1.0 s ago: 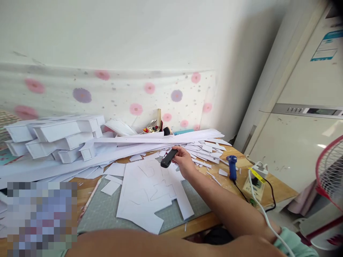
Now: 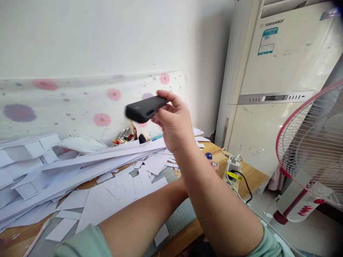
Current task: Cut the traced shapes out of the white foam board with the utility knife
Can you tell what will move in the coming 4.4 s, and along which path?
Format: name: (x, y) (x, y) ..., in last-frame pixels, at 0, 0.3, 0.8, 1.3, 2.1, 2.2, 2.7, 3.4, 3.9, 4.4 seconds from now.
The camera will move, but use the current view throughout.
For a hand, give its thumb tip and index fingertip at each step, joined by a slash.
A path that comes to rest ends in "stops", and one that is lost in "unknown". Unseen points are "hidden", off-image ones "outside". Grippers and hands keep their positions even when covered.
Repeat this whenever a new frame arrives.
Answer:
black utility knife: (147, 107) (131, 121) (147, 120) (180, 121) (155, 174) (154, 175) (150, 182) (165, 170) (165, 169) (166, 162)
white foam board with traced shapes: (119, 199) (119, 199) (119, 199) (119, 199) (119, 199) (119, 199) (119, 199) (119, 199) (116, 223) (104, 238)
left hand: (214, 175)/(216, 170) (232, 175)/(236, 167) (233, 173)/(237, 167) (210, 186)/(213, 179) outside outside outside outside outside/(74, 255) outside/(48, 254)
right hand: (154, 111)/(157, 93) (141, 123)/(142, 107) (155, 121)/(157, 108) (162, 120)/(172, 108) (140, 178)/(145, 176) (141, 179)/(146, 177) (136, 187)/(138, 181) (150, 170)/(154, 166) (152, 169)/(157, 167) (153, 162)/(156, 160)

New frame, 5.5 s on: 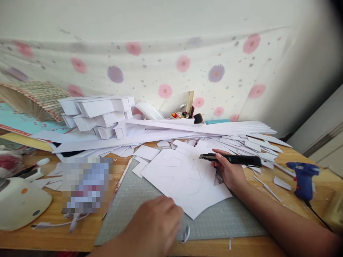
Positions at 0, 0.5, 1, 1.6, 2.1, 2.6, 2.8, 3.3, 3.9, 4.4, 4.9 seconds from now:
black utility knife: (232, 158) (228, 160) (229, 192) (224, 196) (225, 197) (224, 203) (224, 211) (226, 212) (229, 214) (230, 208) (242, 199)
white foam board with traced shapes: (183, 175) (183, 175) (183, 175) (183, 175) (183, 175) (183, 175) (183, 175) (179, 169) (182, 168) stops
left hand: (174, 219)/(179, 219) (213, 238)/(214, 229) (205, 229)/(205, 220) (201, 228)/(202, 220) (199, 228)/(200, 221) (201, 229)/(201, 221) (200, 229)/(202, 220) (202, 234)/(200, 226) (203, 235)/(200, 224) (204, 243)/(192, 226) (201, 243)/(192, 227)
right hand: (215, 154)/(213, 150) (207, 158)/(207, 154) (198, 183)/(201, 181) (197, 189)/(199, 184) (198, 190)/(200, 186) (198, 194)/(199, 189) (198, 200)/(197, 193) (200, 202)/(198, 195) (202, 204)/(199, 197) (202, 203)/(197, 194) (210, 206)/(209, 203)

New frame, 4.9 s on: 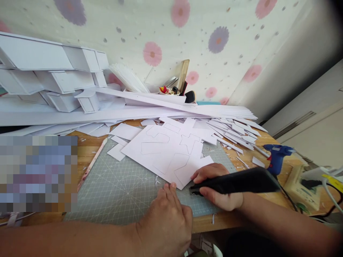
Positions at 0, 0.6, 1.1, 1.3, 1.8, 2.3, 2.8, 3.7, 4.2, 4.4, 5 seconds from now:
black utility knife: (235, 183) (230, 140) (221, 138) (219, 142) (205, 134) (221, 154) (209, 157) (206, 167) (206, 169) (205, 170) (207, 177)
white foam board with traced shapes: (169, 150) (169, 150) (171, 149) (168, 154) (159, 165) (160, 168) (157, 167) (153, 165) stops
left hand: (185, 221)/(176, 207) (156, 186)/(154, 168) (140, 166)/(137, 148) (136, 175)/(131, 157) (128, 214)/(124, 201) (133, 213)/(130, 210) (161, 221)/(163, 219) (157, 208)/(174, 195) stops
right hand: (201, 190)/(198, 187) (211, 131)/(209, 130) (205, 132)/(202, 133) (204, 133)/(200, 132) (191, 130)/(186, 126) (200, 149)/(193, 145) (182, 160)/(183, 154) (180, 166)/(179, 159) (181, 168)/(179, 160) (180, 168)/(179, 162) (182, 173)/(180, 166)

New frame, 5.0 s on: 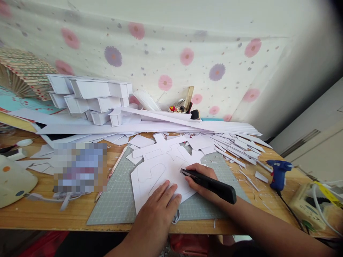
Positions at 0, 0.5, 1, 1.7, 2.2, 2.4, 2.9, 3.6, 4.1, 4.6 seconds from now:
black utility knife: (208, 183) (211, 185) (214, 188) (219, 195) (225, 203) (228, 205) (236, 200) (206, 167) (204, 173) (203, 175)
left hand: (165, 205)/(180, 197) (164, 206)/(180, 197) (166, 206)/(181, 197) (164, 206)/(181, 197) (164, 206)/(181, 197) (164, 206)/(180, 197) (163, 205)/(179, 194) (173, 205)/(178, 194) (172, 203)/(180, 186) (172, 203)/(179, 186)
right hand: (187, 178)/(186, 172) (188, 180)/(187, 174) (191, 182)/(189, 176) (194, 188)/(192, 181) (199, 194)/(196, 188) (201, 196)/(198, 190) (208, 199)/(205, 195) (185, 166)/(185, 163) (182, 170)/(182, 164) (182, 172)/(181, 166)

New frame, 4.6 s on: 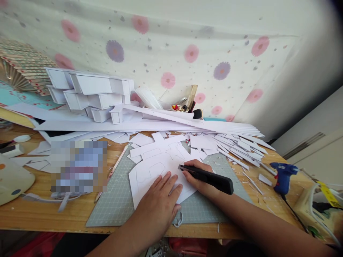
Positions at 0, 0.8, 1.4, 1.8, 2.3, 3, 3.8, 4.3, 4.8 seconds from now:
black utility knife: (207, 177) (207, 179) (207, 182) (211, 186) (217, 193) (232, 206) (227, 192) (237, 177) (222, 151)
right hand: (185, 173)/(184, 167) (185, 173)/(184, 166) (186, 176)/(184, 170) (189, 179)/(186, 174) (193, 184)/(190, 179) (204, 198)/(200, 192) (203, 195)/(200, 192) (211, 186)/(207, 183) (204, 150)/(203, 151)

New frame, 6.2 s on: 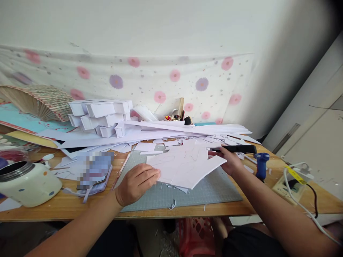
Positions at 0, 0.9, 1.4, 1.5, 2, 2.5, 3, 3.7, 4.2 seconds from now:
black utility knife: (234, 149) (221, 164) (192, 160) (191, 162) (192, 162) (193, 164) (194, 164) (196, 165) (199, 166)
white foam board with traced shapes: (185, 163) (173, 171) (170, 173) stops
left hand: (153, 178)/(162, 176) (168, 201)/(167, 180) (172, 226)/(175, 189) (168, 221)/(175, 190) (163, 210)/(175, 189) (163, 209)/(174, 189) (163, 214)/(174, 190) (158, 216)/(174, 189) (162, 217)/(174, 189)
right hand: (218, 144)/(216, 144) (209, 160)/(209, 158) (174, 166)/(173, 163) (173, 167)/(173, 164) (173, 169)/(173, 166) (174, 171)/(174, 169) (176, 172)/(176, 171) (179, 173)/(179, 172) (182, 175)/(180, 175)

